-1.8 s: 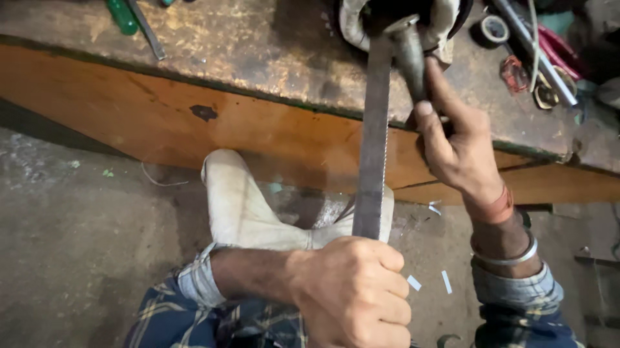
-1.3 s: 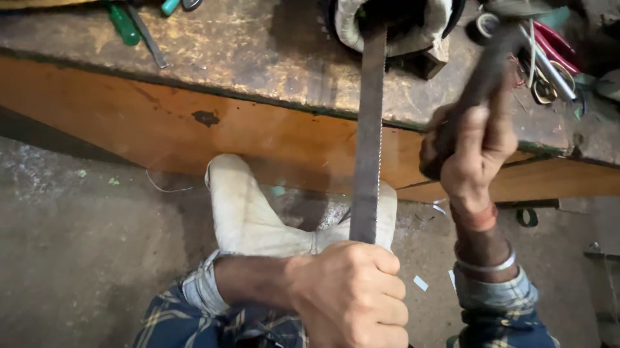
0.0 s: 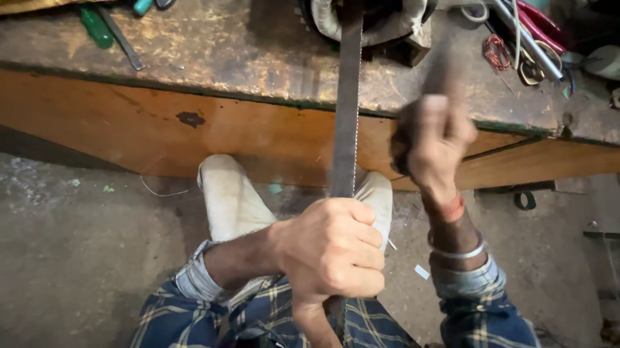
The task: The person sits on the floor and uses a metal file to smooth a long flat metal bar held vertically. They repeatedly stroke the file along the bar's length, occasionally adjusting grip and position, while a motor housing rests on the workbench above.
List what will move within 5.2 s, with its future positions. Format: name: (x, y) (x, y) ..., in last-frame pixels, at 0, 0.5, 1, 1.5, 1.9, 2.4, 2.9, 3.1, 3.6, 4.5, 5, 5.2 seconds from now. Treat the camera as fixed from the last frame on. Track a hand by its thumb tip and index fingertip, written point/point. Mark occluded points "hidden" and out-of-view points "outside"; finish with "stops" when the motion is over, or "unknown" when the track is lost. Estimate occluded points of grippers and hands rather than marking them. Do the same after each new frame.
long flat hacksaw blade: (345, 164) (353, 167) (360, 154) (347, 171) (346, 179) (327, 181) (336, 178) (341, 181) (332, 174) stops
thick steel rod with flared ends: (426, 104) (409, 96) (391, 90) (431, 81) (379, 97) (374, 137) (378, 140) (361, 152) (351, 135) (351, 116) (393, 115) (402, 104)
left hand: outside/(334, 272) outside/(354, 270) outside/(356, 258) outside/(341, 292) outside/(341, 331) outside/(314, 341) outside/(331, 339) outside/(332, 335) outside/(330, 327) outside/(325, 317) outside/(325, 318) outside/(332, 319)
right hand: (429, 100)/(447, 55) (417, 97)/(416, 58) (422, 92)/(436, 46) (419, 86)/(433, 39) (396, 107)/(404, 67) (380, 146)/(400, 114) (397, 141)/(394, 100) (369, 175)/(378, 121) (346, 148)/(361, 103) (349, 129)/(365, 85) (402, 113)/(421, 75) (394, 105)/(410, 62)

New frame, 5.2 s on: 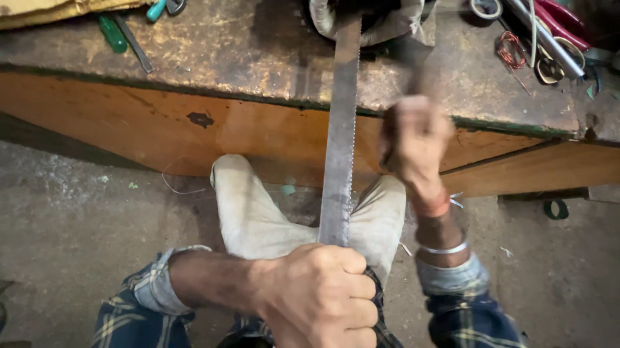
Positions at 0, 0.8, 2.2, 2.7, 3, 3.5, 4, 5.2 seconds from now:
long flat hacksaw blade: (338, 174) (326, 172) (326, 173) (326, 160) (324, 160) (327, 145) (327, 135) (334, 170)
thick steel rod with flared ends: (409, 104) (368, 103) (351, 113) (392, 113) (370, 98) (424, 88) (373, 81) (357, 107)
left hand: outside/(328, 320) (309, 340)/(306, 319) (282, 345)/(319, 306) outside/(313, 271) outside/(308, 266) (317, 345)/(309, 246) (322, 332)/(312, 234) outside/(327, 311)
right hand: (400, 106)/(418, 62) (369, 110)/(383, 71) (349, 121)/(366, 83) (401, 108)/(425, 70) (376, 105)/(389, 67) (412, 89)/(431, 49) (374, 87)/(382, 50) (358, 119)/(354, 89)

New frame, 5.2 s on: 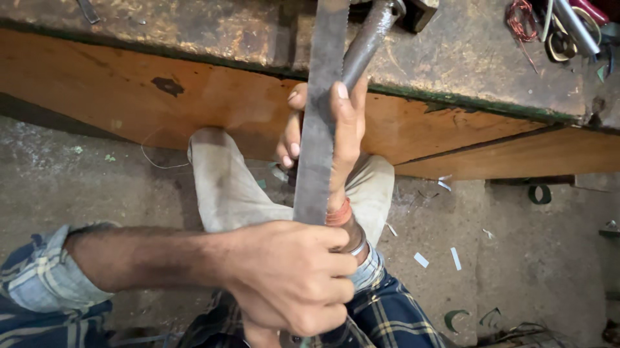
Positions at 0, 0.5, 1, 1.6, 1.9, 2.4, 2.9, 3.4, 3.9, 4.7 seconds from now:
long flat hacksaw blade: (317, 150) (306, 154) (308, 149) (296, 148) (302, 147) (303, 134) (316, 126) (307, 113) (298, 168) (273, 155)
thick steel rod with flared ends: (346, 79) (340, 77) (423, 93) (385, 77) (396, 93) (415, 88) (391, 86) (362, 78) (326, 104) (371, 103)
left hand: (266, 339)/(303, 299) outside/(296, 321) outside/(294, 329) outside/(272, 323) (296, 343)/(285, 308) (298, 319)/(278, 266) outside/(295, 263) (307, 331)/(284, 241) outside/(285, 347) outside/(245, 341)
right hand: (346, 93)/(343, 59) (343, 84)/(326, 71) (423, 104)/(388, 84) (374, 79)/(362, 66) (403, 102)/(420, 64) (406, 94)/(439, 64) (394, 78)/(419, 42) (368, 84)/(386, 45) (327, 114)/(315, 78) (364, 106)/(368, 74)

